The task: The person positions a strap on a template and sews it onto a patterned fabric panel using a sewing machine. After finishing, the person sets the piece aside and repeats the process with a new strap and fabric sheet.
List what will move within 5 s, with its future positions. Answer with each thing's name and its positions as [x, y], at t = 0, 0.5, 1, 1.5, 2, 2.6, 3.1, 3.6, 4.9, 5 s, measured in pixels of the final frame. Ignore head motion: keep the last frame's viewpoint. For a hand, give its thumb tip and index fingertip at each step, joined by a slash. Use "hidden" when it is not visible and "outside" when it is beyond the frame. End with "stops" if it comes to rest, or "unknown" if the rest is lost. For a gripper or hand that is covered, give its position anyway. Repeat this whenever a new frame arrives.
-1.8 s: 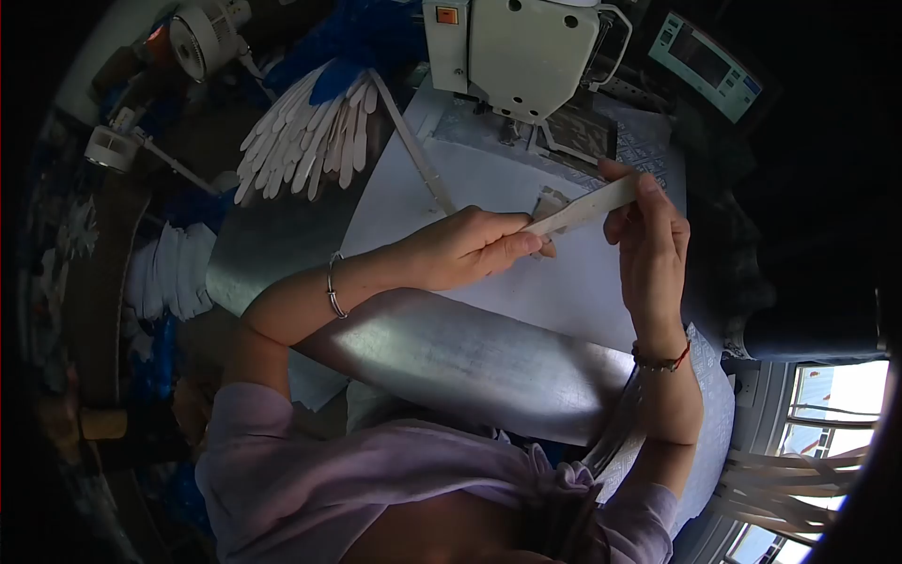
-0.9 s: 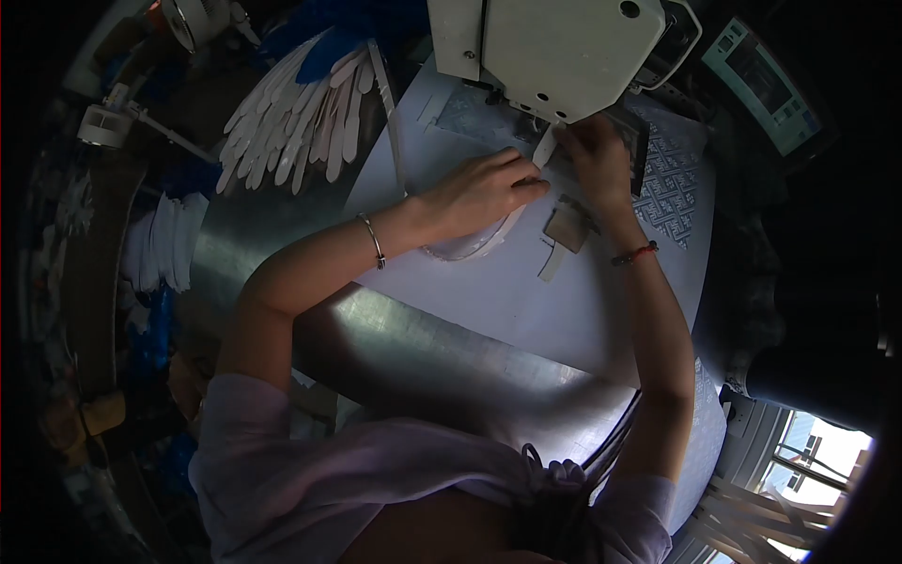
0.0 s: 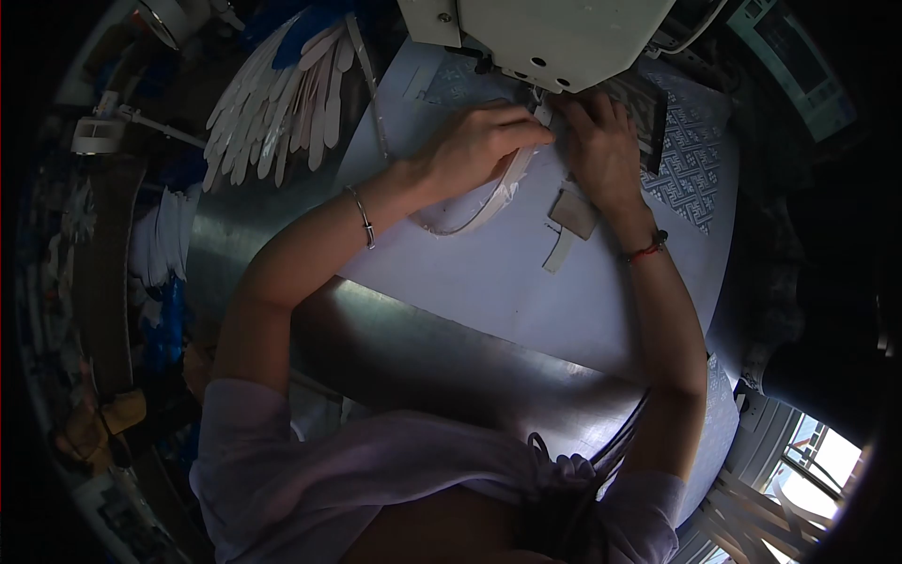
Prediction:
pale pink handle strap: [424, 226] [427, 224] [430, 228] [439, 224] [430, 227] [426, 228] [419, 229] [406, 243] [414, 232] [409, 234]
gray patterned fabric panel: [585, 110] [585, 110] [585, 110] [585, 110] [585, 110] [585, 110] [585, 110] [585, 110] [572, 119] [562, 112]
left hand: [520, 146]/[549, 137] [524, 147]/[549, 141] [522, 146]/[543, 143] [518, 149]/[542, 143] [511, 161]/[530, 148] [504, 159]/[532, 147] [494, 156]/[528, 149] [479, 177]/[508, 169] [456, 26]/[457, 31] [458, 34]/[460, 31]
right hand: [570, 128]/[556, 101] [574, 133]/[554, 100] [578, 119]/[561, 91] [582, 150]/[553, 121] [581, 165]/[551, 129] [580, 164]/[551, 129] [582, 171]/[551, 135] [594, 189]/[584, 165] [730, 106]/[732, 107] [725, 109]/[729, 108]

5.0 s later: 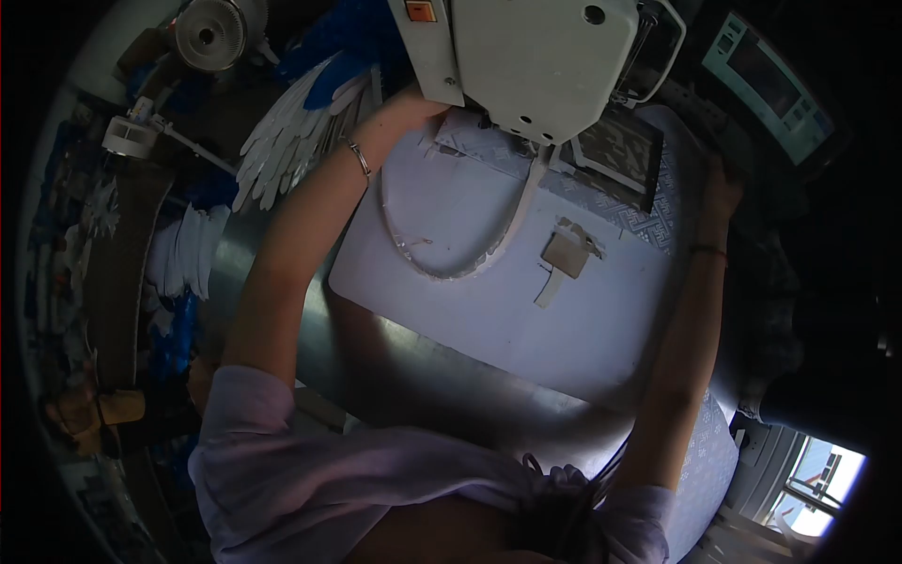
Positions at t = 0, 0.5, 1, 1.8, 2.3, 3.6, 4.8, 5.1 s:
pale pink handle strap: [420, 271] [371, 266] [333, 266] [323, 264] [351, 275] [363, 260] [425, 249] [419, 377]
gray patterned fabric panel: [564, 162] [530, 154] [504, 149] [517, 159] [487, 147] [479, 138] stops
left hand: [470, 89]/[473, 86] [429, 86]/[429, 72] [404, 81]/[393, 56] [394, 83]/[387, 64] [386, 106]/[391, 70] [391, 102]/[398, 75] [353, 263]/[382, 228] [545, 315]/[583, 304]
right hand: [717, 150]/[722, 148] [677, 120]/[679, 125] [652, 184]/[659, 167] [604, 256]/[619, 226] [604, 255]/[612, 225] [604, 255]/[611, 225] [633, 358]/[629, 338] [476, 409]/[426, 386]

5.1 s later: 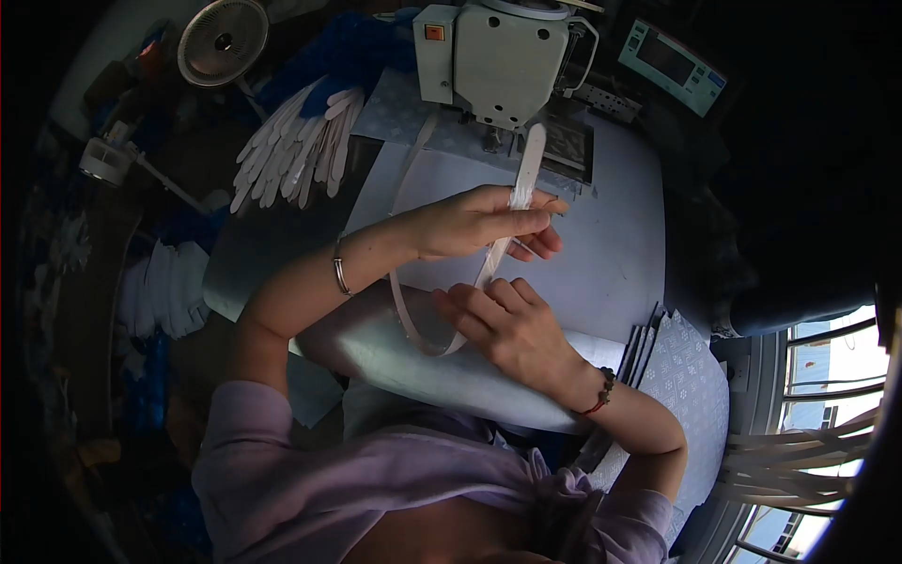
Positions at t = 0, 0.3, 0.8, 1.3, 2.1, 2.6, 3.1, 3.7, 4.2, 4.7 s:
pale pink handle strap: [420, 344] [409, 314] [388, 310] [404, 261] [395, 282] [419, 275] [420, 281] [413, 283] stops
left hand: [536, 197]/[557, 206] [536, 72]/[586, 103] [509, 214]/[537, 249] [464, 279]/[470, 270] [487, 182]/[506, 172] [492, 172]/[506, 166] [493, 171]/[507, 165] [489, 181]/[499, 171] stops
right hand: [490, 321]/[449, 294] [508, 291]/[496, 258] [536, 244]/[526, 247] [644, 138]/[631, 154] [525, 162]/[511, 144] [529, 160]/[511, 141] [529, 157]/[513, 140] [534, 179]/[510, 159] unknown

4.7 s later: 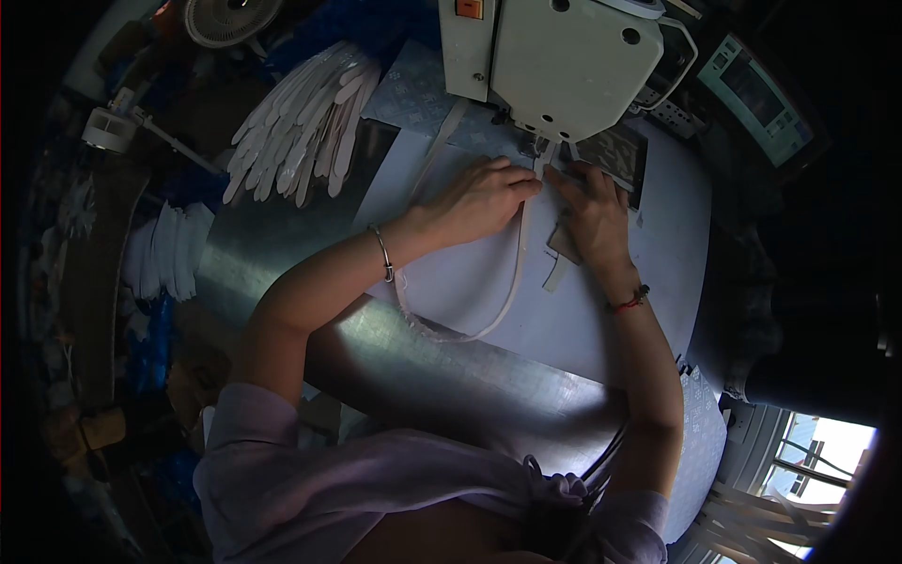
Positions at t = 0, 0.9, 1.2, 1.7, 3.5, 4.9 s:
pale pink handle strap: [420, 330] [411, 335] [408, 325] [408, 325] [344, 330] hidden
gray patterned fabric panel: [489, 133] [489, 133] [489, 133] [489, 133] [226, 338] hidden
gray patterned fabric panel: [700, 437] [700, 437] [700, 437] [700, 437] [689, 440] outside
left hand: [518, 201]/[535, 188] [516, 218]/[530, 203] [468, 217]/[480, 200] [378, 106]/[381, 99] [265, 365]/[248, 361] [629, 487]/[658, 467]
right hand: [575, 204]/[551, 172] [556, 252]/[552, 219] [543, 265]/[547, 231] [544, 265]/[546, 232] [689, 413]/[717, 367] [698, 510]/[705, 497]

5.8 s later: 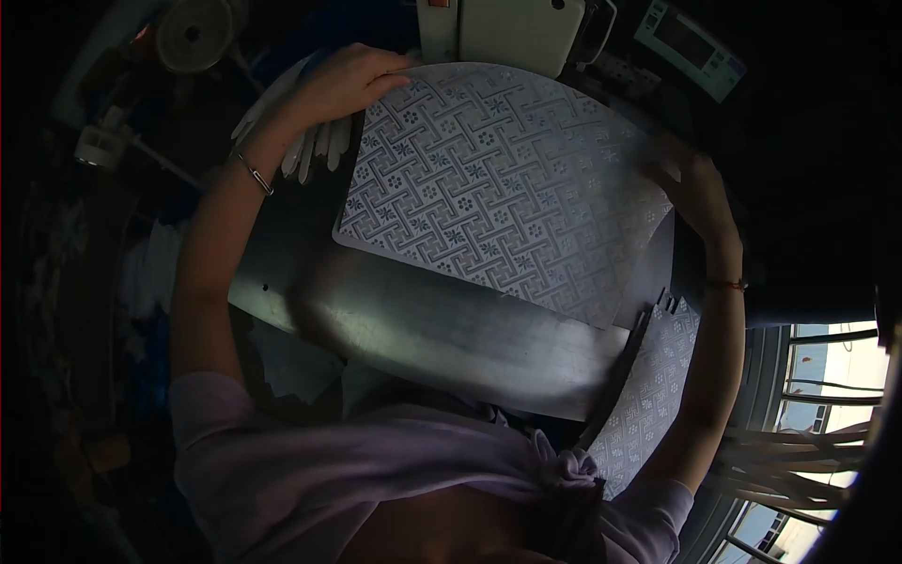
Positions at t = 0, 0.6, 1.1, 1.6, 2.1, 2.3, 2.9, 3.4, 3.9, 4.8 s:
gray patterned fabric panel: [500, 183] [484, 199] [484, 215] [486, 221] [497, 220] [510, 226] [522, 233] [551, 218] [524, 222] [523, 227]
left hand: [405, 84]/[418, 73] [423, 116]/[449, 114] [419, 127]/[432, 110] [421, 160]/[431, 139] [360, 199]/[369, 171] [399, 293]/[391, 237] [411, 293]/[397, 227] unknown
right hand: [645, 173]/[645, 140] [615, 181]/[603, 169] [648, 185]/[643, 170] [654, 174]/[667, 173] [654, 200]/[668, 202] [667, 208]/[677, 208] [681, 208]/[691, 206] stops

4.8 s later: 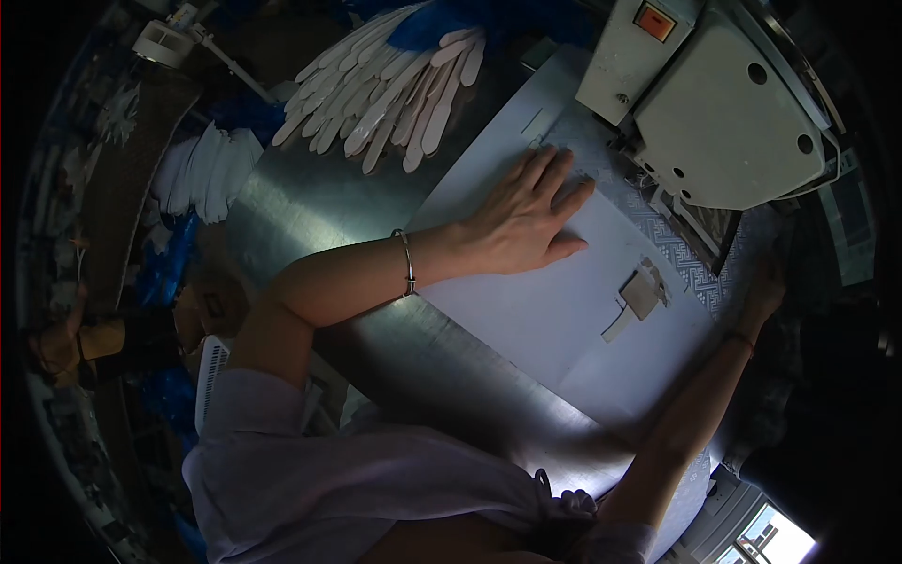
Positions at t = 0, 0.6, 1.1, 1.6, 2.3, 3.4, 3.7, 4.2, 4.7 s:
pale pink handle strap: hidden hidden hidden hidden hidden [453, 45] [443, 35] [318, 134] [372, 480]
left hand: [578, 244]/[588, 184] [566, 241]/[586, 183] [565, 236]/[582, 180] [562, 235]/[580, 179] [548, 213]/[558, 170] [488, 45]/[480, 51] [446, 36]/[444, 34] [277, 138]/[340, 110] outside/[487, 544]
right hand: [763, 254]/[768, 253] [744, 270]/[764, 249] [746, 262]/[772, 250] [742, 262]/[762, 246] [745, 268]/[756, 256] [742, 263]/[751, 260] [737, 299]/[739, 293] [633, 346]/[654, 300] [385, 442]/[397, 410]

